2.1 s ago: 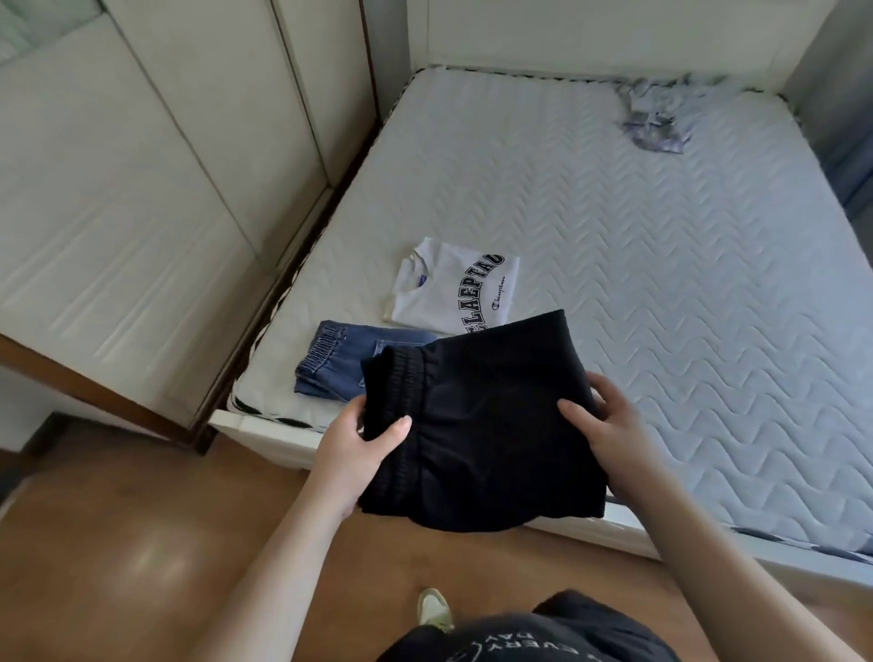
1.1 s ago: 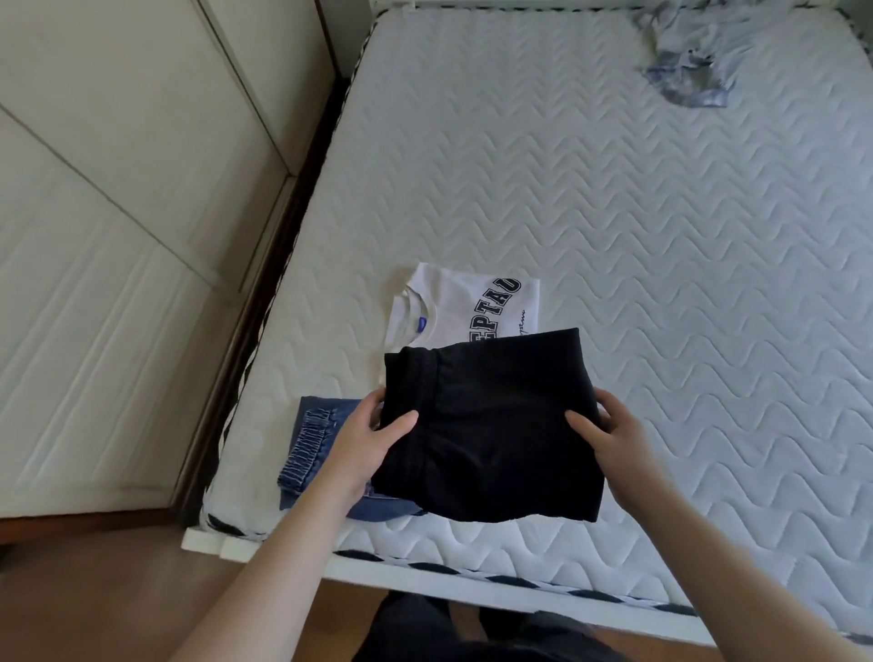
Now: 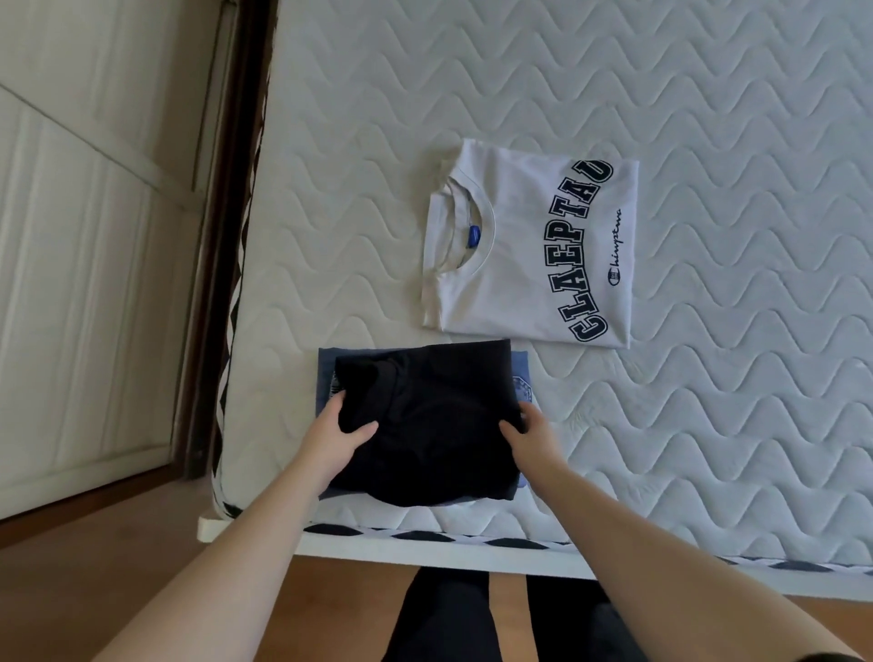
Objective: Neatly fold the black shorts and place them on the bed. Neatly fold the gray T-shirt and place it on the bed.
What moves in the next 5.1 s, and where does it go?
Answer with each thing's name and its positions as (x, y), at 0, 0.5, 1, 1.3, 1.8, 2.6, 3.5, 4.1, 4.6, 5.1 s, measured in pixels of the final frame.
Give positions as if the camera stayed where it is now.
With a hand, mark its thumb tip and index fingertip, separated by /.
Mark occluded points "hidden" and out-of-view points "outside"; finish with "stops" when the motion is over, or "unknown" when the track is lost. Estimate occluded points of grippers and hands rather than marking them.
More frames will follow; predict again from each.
black shorts: (430, 423) (444, 419) (446, 434) (446, 434) (446, 434) (446, 434) (446, 434) hidden hidden hidden
left hand: (379, 420)/(352, 386) (390, 418)/(350, 377) (436, 406)/(433, 366) (433, 430)/(418, 381) (452, 449)/(445, 399) outside unknown
right hand: (503, 422)/(504, 406) (523, 426)/(531, 405) (469, 392)/(479, 353) (472, 404)/(483, 365) (521, 441)/(530, 379) outside unknown

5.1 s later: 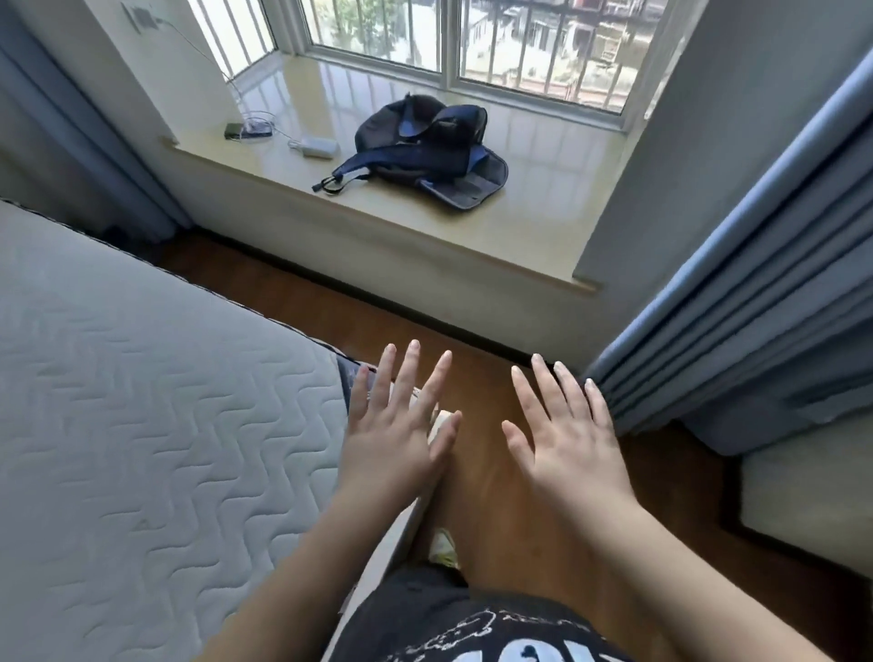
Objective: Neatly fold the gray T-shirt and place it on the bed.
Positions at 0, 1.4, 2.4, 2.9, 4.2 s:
left hand: (452, 411)/(443, 353) (328, 152)/(303, 147) (69, 83)/(40, 71) outside outside
right hand: (511, 421)/(522, 370) (355, 141)/(335, 124) (111, 61)/(92, 55) (4, 81)/outside outside

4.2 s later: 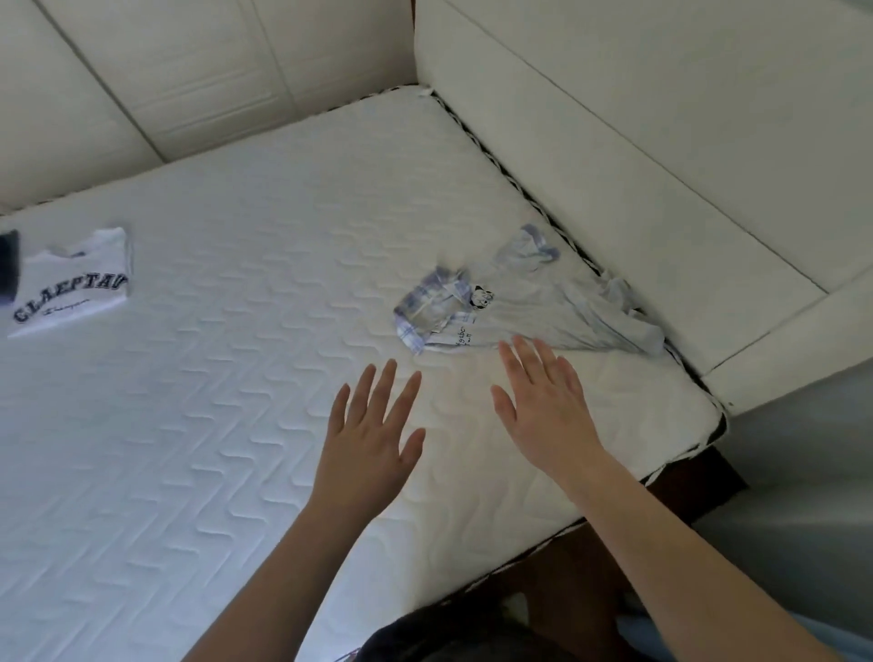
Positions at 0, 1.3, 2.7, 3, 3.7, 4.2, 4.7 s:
gray T-shirt with plaid collar: (539, 307) (539, 307) (539, 298) (553, 315) (494, 380) (461, 428) (451, 418)
left hand: (420, 428)/(412, 377) (439, 302)/(424, 287) (413, 330)/(405, 319) (426, 362)/(424, 356) (343, 394)/(347, 384) (366, 396)/(369, 390) (303, 376)/(311, 395)
right hand: (498, 385)/(506, 338) (468, 274)/(463, 251) (467, 284)/(471, 287) (487, 309)/(485, 309) (510, 302)/(514, 311) (478, 401)/(469, 375) (482, 348)/(482, 361)

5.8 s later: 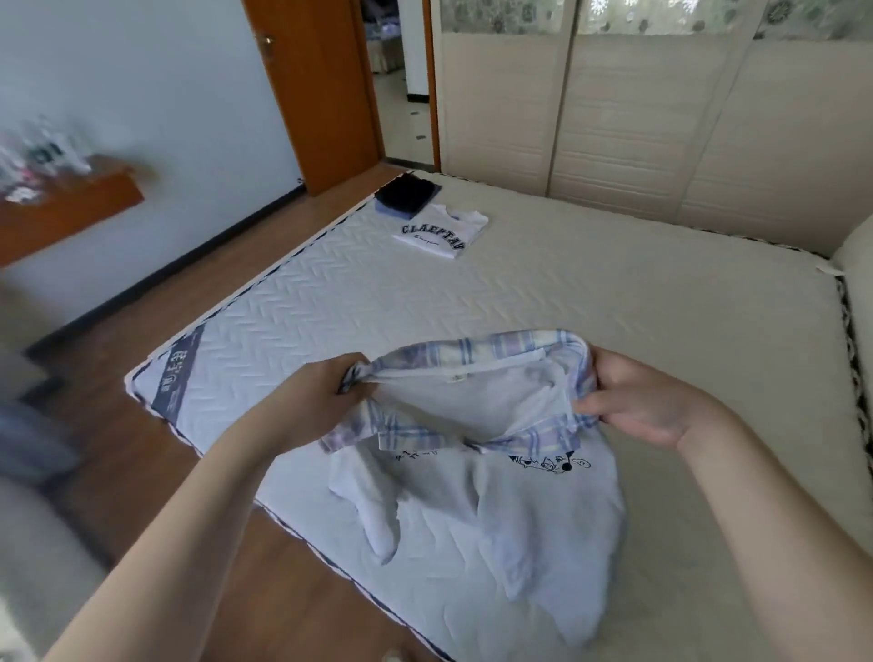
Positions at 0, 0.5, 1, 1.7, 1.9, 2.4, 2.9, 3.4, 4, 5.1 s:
gray T-shirt with plaid collar: (491, 478) (259, 517) (46, 527) outside outside outside outside outside outside (96, 127)
left hand: (367, 383)/(364, 392) (134, 398)/(156, 408) outside outside outside outside outside outside outside (99, 99)/(100, 96)
right hand: (565, 411)/(532, 368) (314, 383)/(329, 375) (91, 388)/(105, 379) outside outside outside outside outside outside (121, 109)/(128, 112)

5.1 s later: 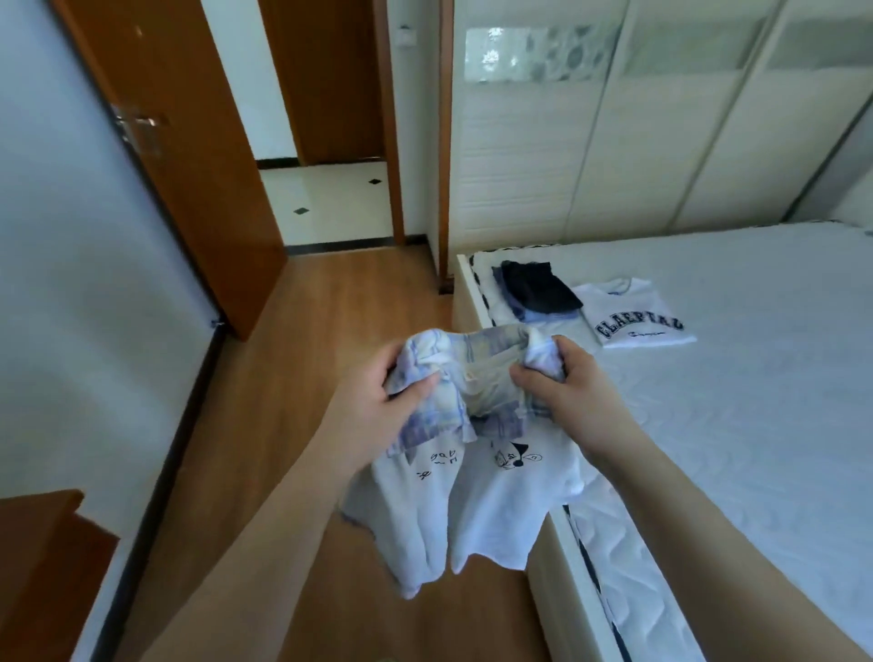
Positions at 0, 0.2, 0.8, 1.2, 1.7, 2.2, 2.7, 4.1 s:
gray T-shirt with plaid collar: (464, 467) (472, 405) (588, 334) (643, 298) (667, 313) (680, 381) (675, 422) (683, 439)
left hand: (438, 374)/(435, 364) (468, 312)/(468, 307) (620, 246)/(610, 257) (687, 232)/(684, 243) (735, 278)/(728, 283) (742, 352)/(730, 357) (713, 403)/(736, 404) (743, 418)/(742, 418)
right hand: (512, 370)/(528, 368) (527, 333)/(545, 339) (671, 290)/(683, 303) (736, 279)/(744, 295) (765, 312)/(764, 326) (780, 372)/(777, 379) (738, 424)/(758, 432) (768, 462)/(773, 466)

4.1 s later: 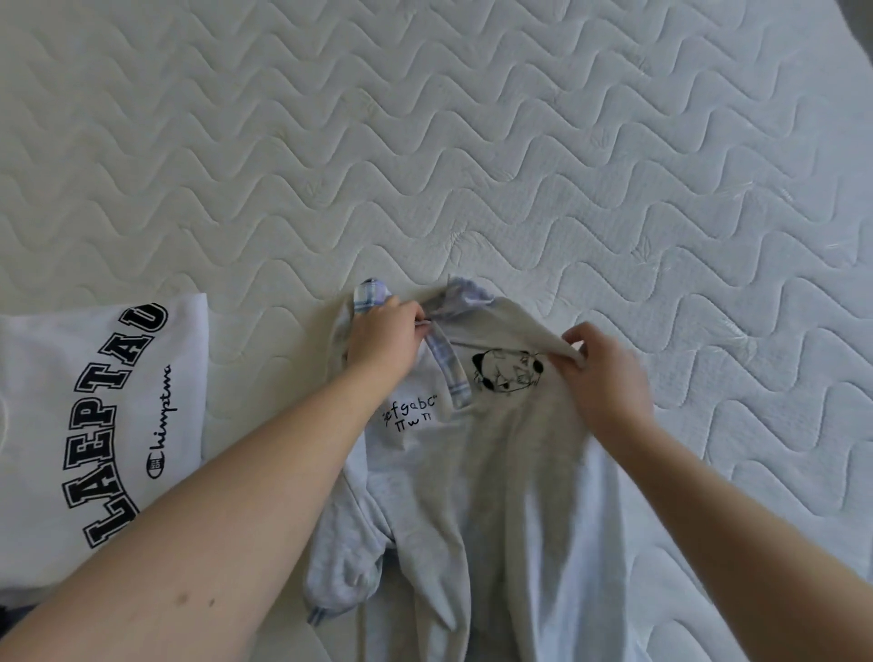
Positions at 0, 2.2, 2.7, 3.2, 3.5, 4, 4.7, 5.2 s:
gray T-shirt with plaid collar: (484, 485) outside hidden hidden hidden hidden hidden hidden
right hand: (552, 349)/(560, 344) outside unknown

